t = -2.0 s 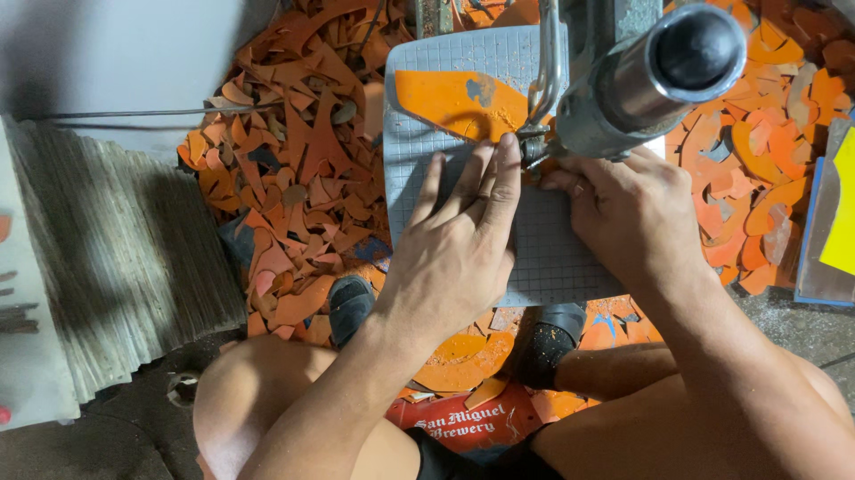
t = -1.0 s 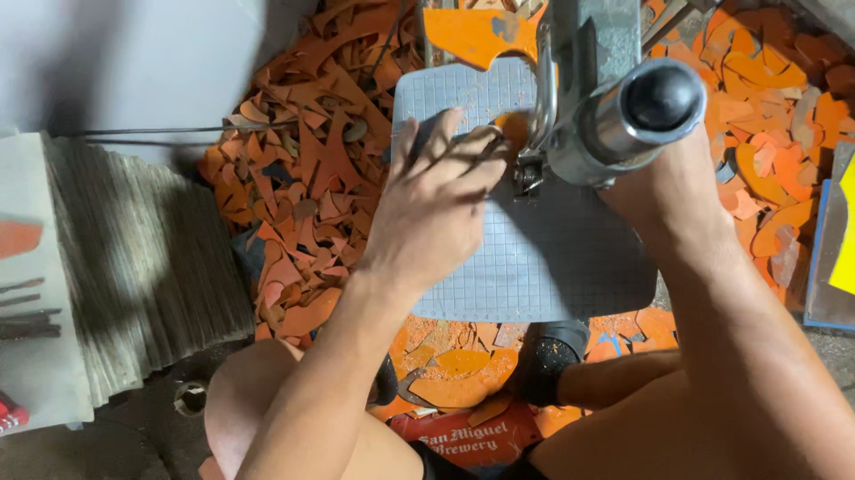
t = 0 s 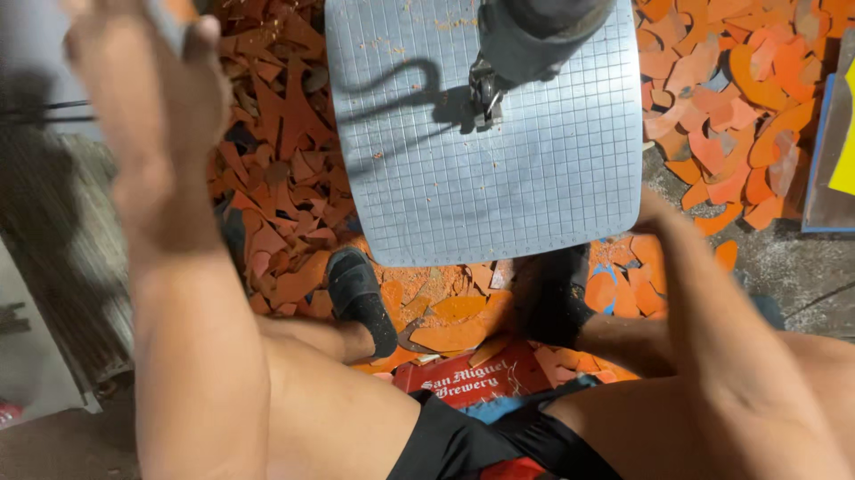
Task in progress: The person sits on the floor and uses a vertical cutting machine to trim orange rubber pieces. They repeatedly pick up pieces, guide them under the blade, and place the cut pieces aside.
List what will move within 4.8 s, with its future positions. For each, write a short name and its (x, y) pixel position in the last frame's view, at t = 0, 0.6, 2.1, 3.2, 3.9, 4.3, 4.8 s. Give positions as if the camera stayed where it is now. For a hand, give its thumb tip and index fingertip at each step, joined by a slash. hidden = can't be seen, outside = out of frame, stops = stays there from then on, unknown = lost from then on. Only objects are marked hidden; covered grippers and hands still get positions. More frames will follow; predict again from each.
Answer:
curved brown rubber piece: hidden hidden (538, 204) (513, 160) (514, 155) (513, 152) (501, 154)
right hand: (603, 214)/(606, 200) (505, 276)/(496, 261) (763, 105)/(813, 55) (565, 171)/(581, 123) (547, 178)/(578, 139) (535, 185)/(572, 147) (508, 190)/(560, 147)

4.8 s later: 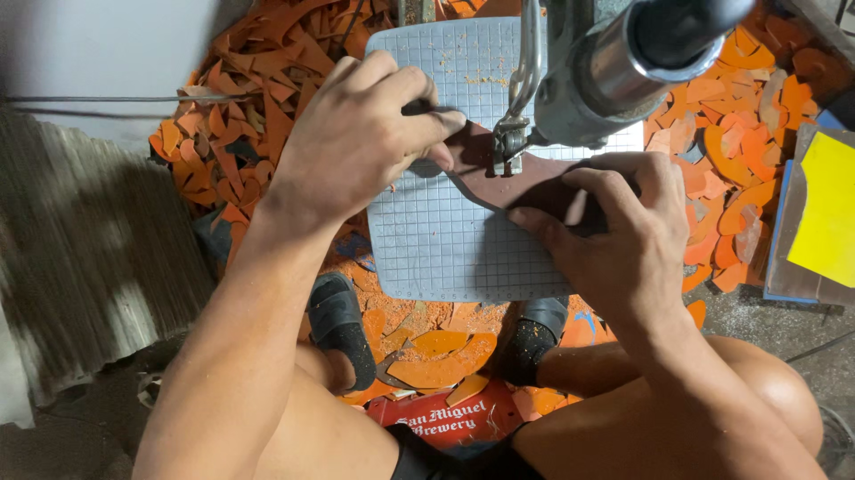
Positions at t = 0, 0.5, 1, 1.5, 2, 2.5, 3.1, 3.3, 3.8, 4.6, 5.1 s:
left hand: (449, 155)/(454, 126) (495, 223)/(453, 162) (524, 221)/(455, 161) (519, 204)/(445, 140) (493, 192)/(442, 114) (574, 274)/(483, 188) (569, 252)/(485, 183) (568, 248)/(484, 182) (565, 251)/(483, 173) (544, 252)/(482, 167) (520, 259)/(479, 152)
right hand: (520, 216)/(572, 182) (592, 226)/(592, 185) (585, 234)/(592, 203) (566, 243)/(581, 209) (544, 252)/(559, 227) (585, 223)/(575, 179) (584, 215)/(579, 183) (578, 219)/(578, 190) (579, 220)/(576, 192) (566, 220)/(568, 211) (551, 224)/(557, 215)

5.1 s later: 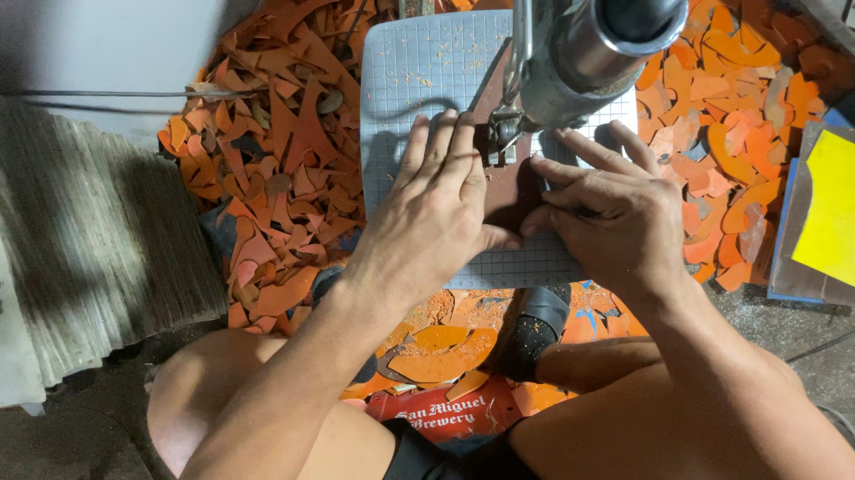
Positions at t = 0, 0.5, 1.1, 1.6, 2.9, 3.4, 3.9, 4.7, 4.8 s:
curved brown rubber piece: (508, 157) (505, 152) (504, 149) (504, 145) (504, 135) (505, 129) (500, 119) (501, 110) (501, 110)
left hand: (513, 247)/(473, 142) (495, 235)/(464, 136) (487, 234)/(465, 136) (492, 227)/(467, 157) (500, 204)/(471, 147) (495, 192)/(472, 131) (486, 179)/(474, 120) (481, 170)/(474, 118) (481, 170)/(473, 120)
right hand: (544, 213)/(550, 204) (528, 214)/(538, 203) (515, 216)/(525, 200) (525, 220)/(540, 172) (512, 213)/(552, 134) (510, 209)/(555, 137) (505, 201)/(551, 139) (501, 192)/(553, 142) (501, 192)/(555, 145)

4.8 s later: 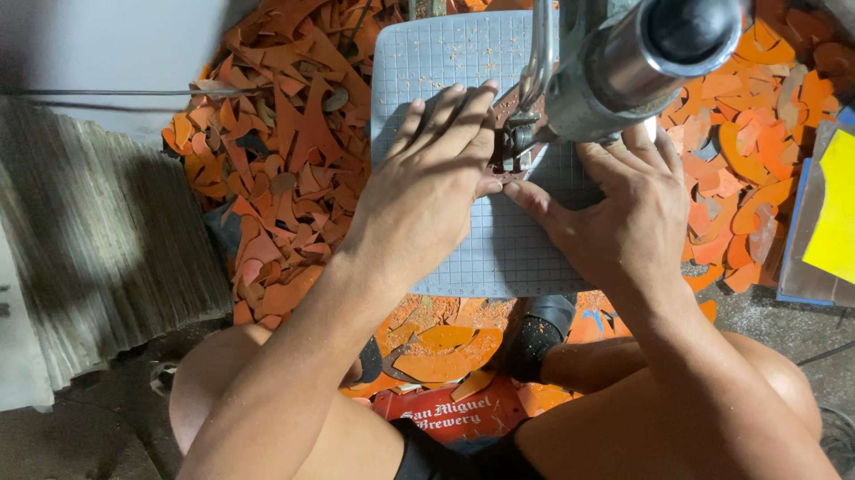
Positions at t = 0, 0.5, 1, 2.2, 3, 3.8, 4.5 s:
curved brown rubber piece: (510, 109) (510, 103) (511, 101) (506, 104) (508, 97) (497, 40) hidden
left hand: (489, 171)/(481, 120) (493, 173)/(484, 117) (496, 171)/(489, 120) (484, 148)/(485, 104) (477, 135)/(494, 97) (458, 89)/(485, 7) (323, 155)/(316, 158)
right hand: (510, 195)/(566, 146) (552, 184)/(574, 146) (588, 174)/(582, 146) (568, 182)/(565, 142) (560, 171)/(562, 159) (578, 116)/(585, 69) (762, 212)/(769, 200)

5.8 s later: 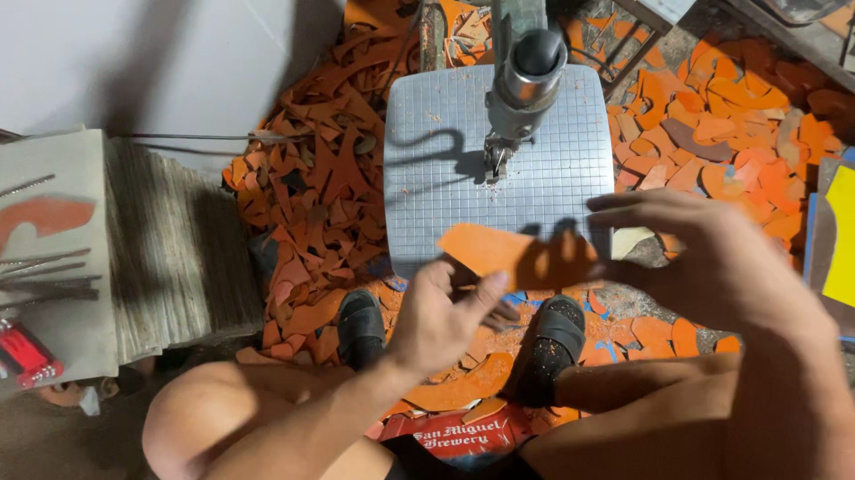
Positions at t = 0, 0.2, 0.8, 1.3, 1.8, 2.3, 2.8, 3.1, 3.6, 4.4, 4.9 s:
curved orange rubber piece: (518, 257) (515, 224) (528, 204) (525, 201) (521, 200) (520, 194) (517, 191) (513, 186) (510, 192) (510, 175) (512, 168)
left hand: (512, 282)/(515, 291) (481, 277)/(466, 283) (485, 236)/(475, 201) (486, 232)/(472, 199) (475, 221)/(462, 190) (460, 194)/(458, 173) (458, 164)/(456, 139) (460, 158)/(446, 126) (511, 232)/(459, 174) (497, 201)/(459, 139) (478, 177)/(473, 122)
right hand: (610, 266)/(602, 216) (574, 256)/(561, 217) (577, 206)/(573, 173) (562, 198)/(566, 164) (554, 206)/(562, 171) (539, 212)/(554, 186) (513, 211)/(552, 190) (509, 215)/(539, 188) (554, 241)/(551, 210) (525, 249)/(534, 210) (499, 238)/(515, 211)

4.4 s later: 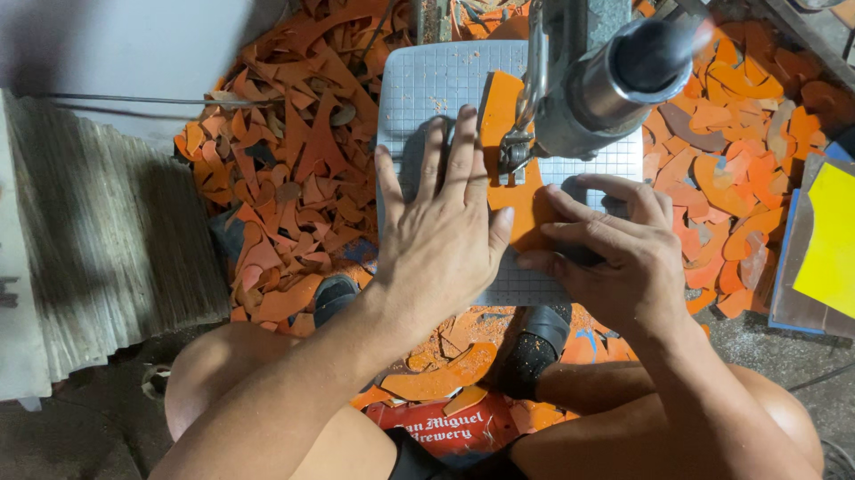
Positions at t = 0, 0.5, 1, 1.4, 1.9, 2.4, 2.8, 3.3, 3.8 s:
curved orange rubber piece: (513, 173) (515, 165) (508, 156) (508, 152) (504, 144) (507, 136) (508, 130) (506, 127) (504, 122)
left hand: (504, 210)/(463, 134) (483, 180)/(480, 114) (489, 150)/(478, 96) (520, 236)/(474, 177) (511, 226)/(477, 166) (499, 211)/(481, 142) (497, 202)/(485, 154) (489, 180)/(488, 144) (484, 155)/(499, 142)
right hand: (533, 265)/(548, 224) (506, 252)/(527, 224) (496, 246)/(512, 213) (542, 223)/(540, 178) (531, 213)/(537, 170) (534, 205)/(537, 161) (536, 199)/(541, 156) (534, 190)/(543, 158) (535, 184)/(546, 174)

